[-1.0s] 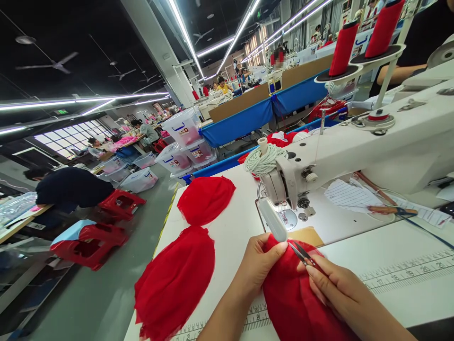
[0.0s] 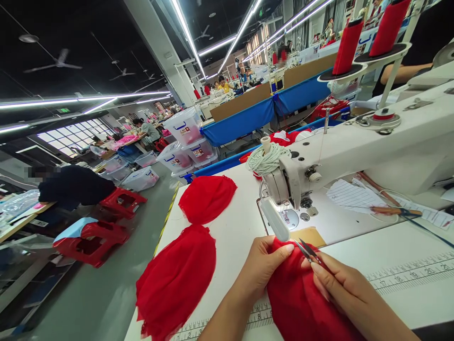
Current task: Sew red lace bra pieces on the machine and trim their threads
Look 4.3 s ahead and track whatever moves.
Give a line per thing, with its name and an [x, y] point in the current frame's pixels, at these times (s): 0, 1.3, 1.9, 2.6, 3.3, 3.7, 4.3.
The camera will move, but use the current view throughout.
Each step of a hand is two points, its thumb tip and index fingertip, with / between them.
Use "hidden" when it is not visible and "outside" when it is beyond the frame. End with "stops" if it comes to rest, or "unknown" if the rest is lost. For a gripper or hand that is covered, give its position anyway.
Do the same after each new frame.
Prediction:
red lace bra piece: [299, 297] [301, 296] [301, 296] [306, 296] [313, 295] [319, 296] [318, 302]
red-handled thread snips: [314, 259] [314, 261] [312, 260] [327, 256] [347, 241] [423, 246] [336, 249]
left hand: [296, 245]/[291, 258] [295, 244]/[289, 255] [294, 243]/[287, 255] [300, 249]/[298, 258] [303, 250]/[302, 254] [304, 254]/[299, 257] [309, 267]/[290, 251]
right hand: [309, 261]/[316, 284] [311, 249]/[318, 279] [310, 250]/[305, 272] [309, 254]/[308, 255] [327, 237]/[328, 247] [389, 227]/[390, 236] [311, 246]/[316, 257]

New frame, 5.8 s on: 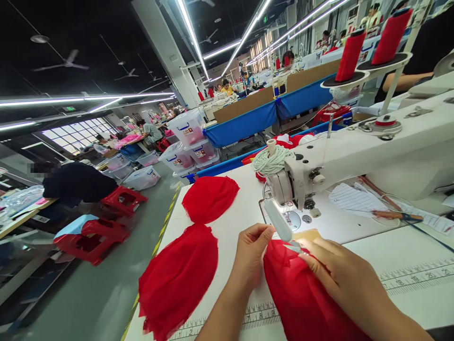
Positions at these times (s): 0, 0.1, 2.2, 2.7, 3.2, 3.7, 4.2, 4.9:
red lace bra piece: [302, 296] [301, 299] [339, 326] [338, 309] [339, 307] [342, 308] [351, 311] [349, 316]
red-handled thread snips: [301, 251] [294, 254] [404, 255] stops
left hand: [277, 228]/[277, 239] [272, 225]/[274, 235] outside/[289, 333] [301, 284]/[302, 270] [310, 270]/[298, 281] [309, 272]/[296, 272] [319, 285]/[306, 289] [319, 280]/[307, 287]

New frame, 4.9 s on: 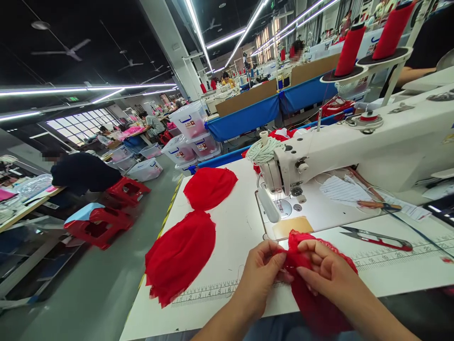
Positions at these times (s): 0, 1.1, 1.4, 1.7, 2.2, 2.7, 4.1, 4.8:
red lace bra piece: [318, 279] [302, 243] [299, 236] [291, 233] [287, 226] [286, 229] [284, 211] [284, 202]

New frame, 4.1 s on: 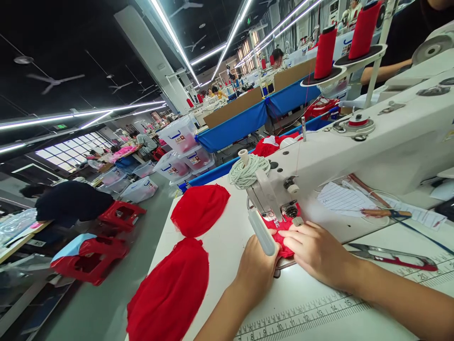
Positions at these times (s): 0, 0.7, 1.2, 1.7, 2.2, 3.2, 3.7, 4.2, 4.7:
red lace bra piece: [284, 235] [282, 222] [284, 226] stops
left hand: [274, 252]/[282, 254] [268, 230]/[273, 235] [273, 227]/[281, 234] [280, 239]/[278, 232] [279, 228]/[278, 233] [276, 230]/[279, 235] [285, 236]/[278, 236] [274, 229]/[278, 234] [275, 232]/[278, 230]
right hand: [298, 246]/[285, 247] [297, 225]/[288, 228] [292, 230]/[281, 228] [292, 227]/[291, 235] [291, 228]/[282, 225] [293, 234]/[285, 227] [294, 223]/[289, 225] [299, 226]/[291, 226] [294, 228]/[288, 232]

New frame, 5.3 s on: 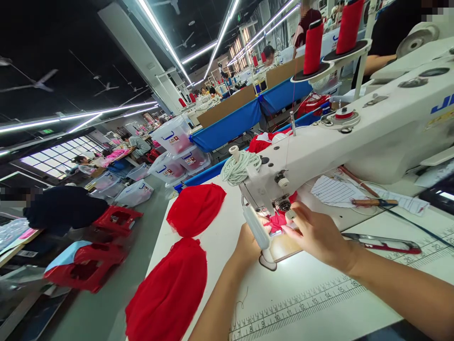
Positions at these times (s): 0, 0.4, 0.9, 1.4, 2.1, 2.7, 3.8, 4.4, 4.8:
right hand: [287, 222]/[286, 225] [286, 216]/[285, 223] [291, 219]/[296, 233] [293, 236]/[289, 241] [292, 230]/[292, 243] [297, 230]/[288, 237] [287, 222]/[282, 224] [283, 219]/[280, 217] [286, 216]/[285, 216]

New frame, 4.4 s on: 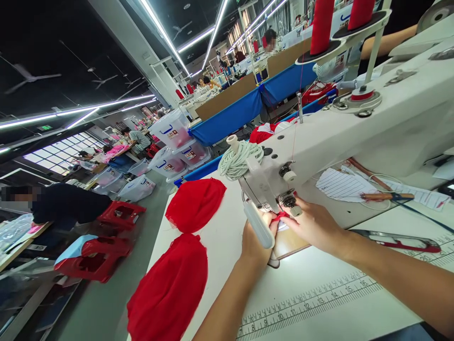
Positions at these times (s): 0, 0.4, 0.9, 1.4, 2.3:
left hand: [275, 221]/[278, 221] [273, 220]/[276, 224] [267, 224]/[275, 232] [270, 234]/[277, 235] [272, 238]/[280, 226]
right hand: [286, 215]/[283, 212] [289, 212]/[288, 212] [292, 219]/[281, 225] [294, 222]/[294, 233] [302, 225]/[287, 227]

